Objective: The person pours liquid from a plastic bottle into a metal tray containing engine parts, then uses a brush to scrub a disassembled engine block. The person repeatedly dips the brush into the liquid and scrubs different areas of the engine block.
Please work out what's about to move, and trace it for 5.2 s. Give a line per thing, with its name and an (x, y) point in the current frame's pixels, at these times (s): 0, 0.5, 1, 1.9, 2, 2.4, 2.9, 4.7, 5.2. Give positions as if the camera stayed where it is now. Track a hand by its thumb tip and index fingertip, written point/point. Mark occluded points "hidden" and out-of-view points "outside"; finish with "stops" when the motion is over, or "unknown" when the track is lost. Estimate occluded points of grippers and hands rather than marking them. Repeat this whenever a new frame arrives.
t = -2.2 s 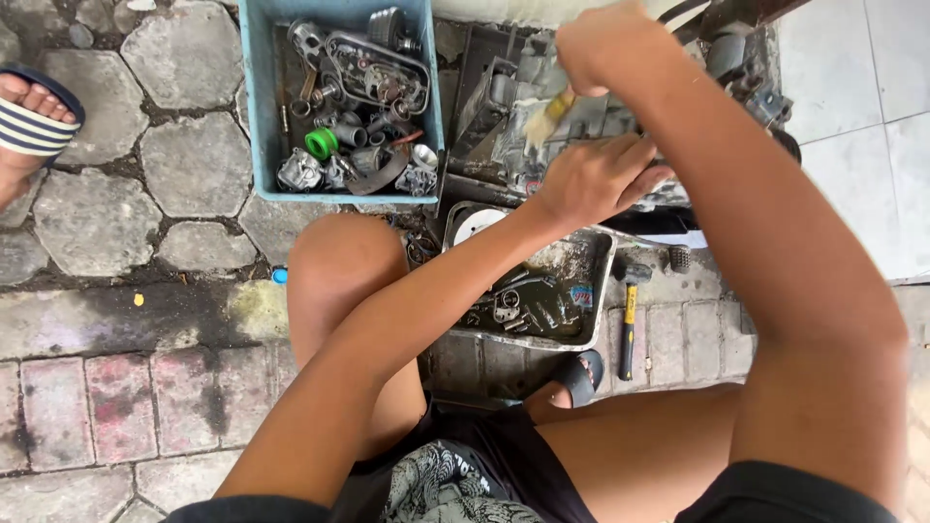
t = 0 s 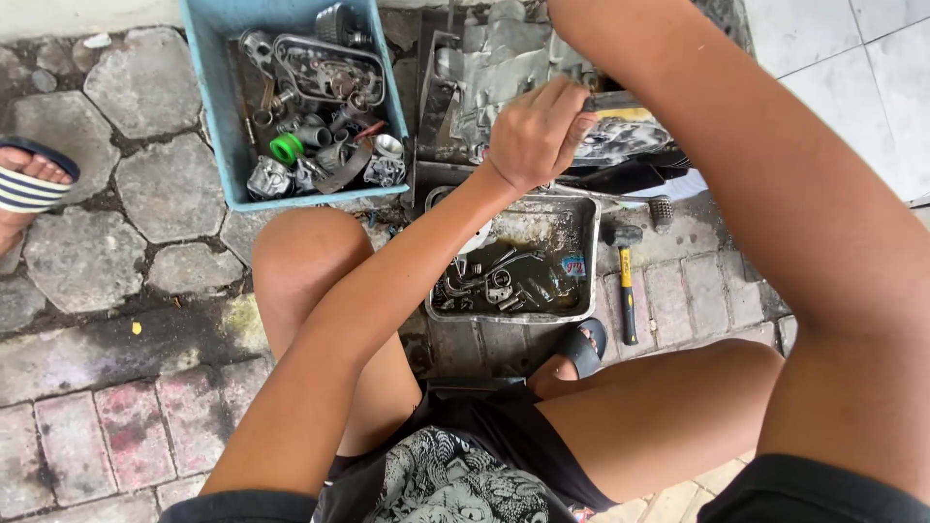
small paintbrush with yellow ferrule: hidden hidden (780, 94) (672, 166) (643, 170) (615, 183) (564, 181) (518, 178) (509, 163)
left hand: (591, 120)/(586, 108) (592, 118)/(581, 112) (592, 120)/(578, 116) (583, 129)/(596, 112) (585, 123)/(580, 122) (587, 123)/(577, 125) (591, 117)/(576, 127) (586, 112)/(561, 126) unknown

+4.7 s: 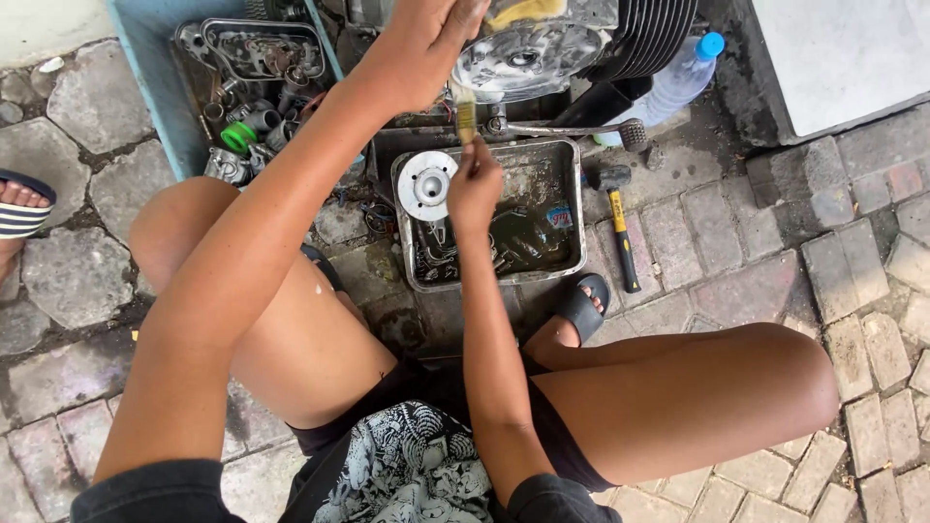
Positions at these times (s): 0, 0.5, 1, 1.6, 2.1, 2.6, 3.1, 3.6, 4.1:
small paintbrush with yellow ferrule: (466, 118) (445, 98) (597, 68) (645, 43) (628, 29) (610, 23) (503, 65) (516, 49) (526, 89)
right hand: (464, 146)/(466, 134) (462, 135)/(447, 133) (589, 114)/(599, 91) (668, 61)/(655, 45) (602, 84)/(607, 56) (576, 84)/(577, 66) (494, 119)/(499, 91) (502, 113)/(499, 92) (519, 144)/(523, 127)

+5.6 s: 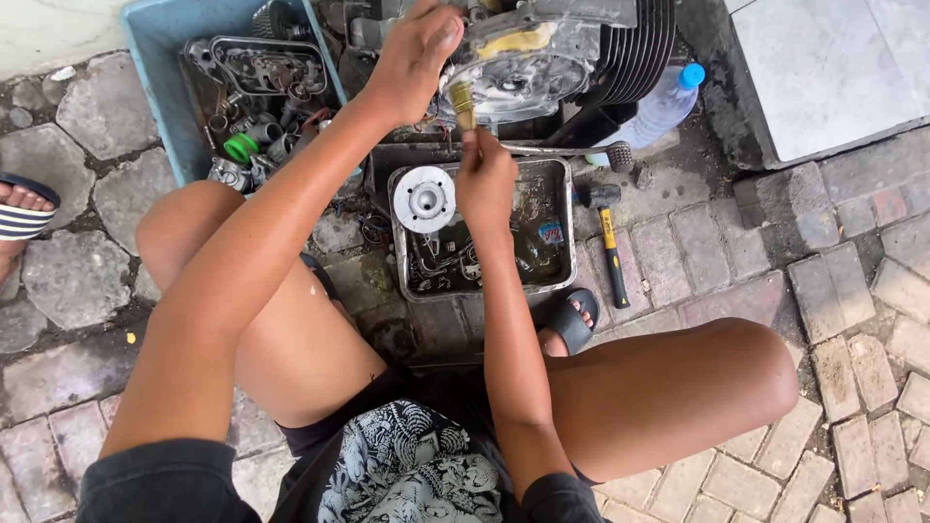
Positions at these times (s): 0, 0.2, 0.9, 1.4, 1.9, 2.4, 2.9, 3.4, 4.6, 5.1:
small paintbrush with yellow ferrule: (462, 103) (475, 89) (500, 131) (533, 125) (547, 122) (539, 124) (494, 126) (482, 133) (503, 121) (495, 129)
left hand: (457, 33)/(472, 12) (453, 32)/(471, 22) (452, 32)/(459, 47) (452, 28)/(448, 54) (452, 31)/(454, 50) (453, 28)/(458, 49) (456, 33)/(460, 49) (462, 28)/(470, 34) (453, 33)/(452, 53) (453, 32)/(448, 54)
right hand: (473, 135)/(471, 150) (476, 124)/(468, 146) (503, 163)/(496, 162) (537, 150)/(531, 156) (541, 153)/(527, 159) (536, 148)/(524, 164) (509, 158)/(522, 125) (501, 162)/(510, 135) (514, 156)/(527, 134) (503, 153)/(510, 130)

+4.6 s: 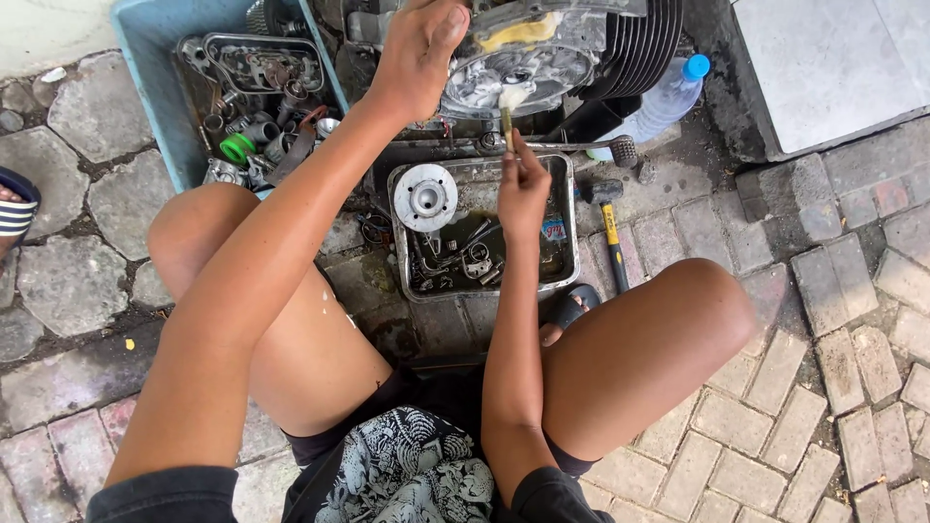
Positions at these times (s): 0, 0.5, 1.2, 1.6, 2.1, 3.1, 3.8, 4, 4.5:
small paintbrush with yellow ferrule: (507, 122) (499, 130) (560, 113) (535, 110) (565, 102) (539, 89) (506, 133) (544, 122) (514, 123)
left hand: (460, 33)/(457, 54) (459, 32)/(453, 55) (458, 33)/(451, 58) (460, 34)/(451, 35) (459, 31)/(443, 58) stops
right hand: (518, 157)/(531, 135) (507, 155)/(514, 131) (537, 154)/(558, 128) (534, 148)/(547, 120) (544, 139)/(564, 114) (542, 145)/(560, 119) (523, 158)/(525, 139) (524, 161)/(531, 141) (525, 155)/(535, 137)

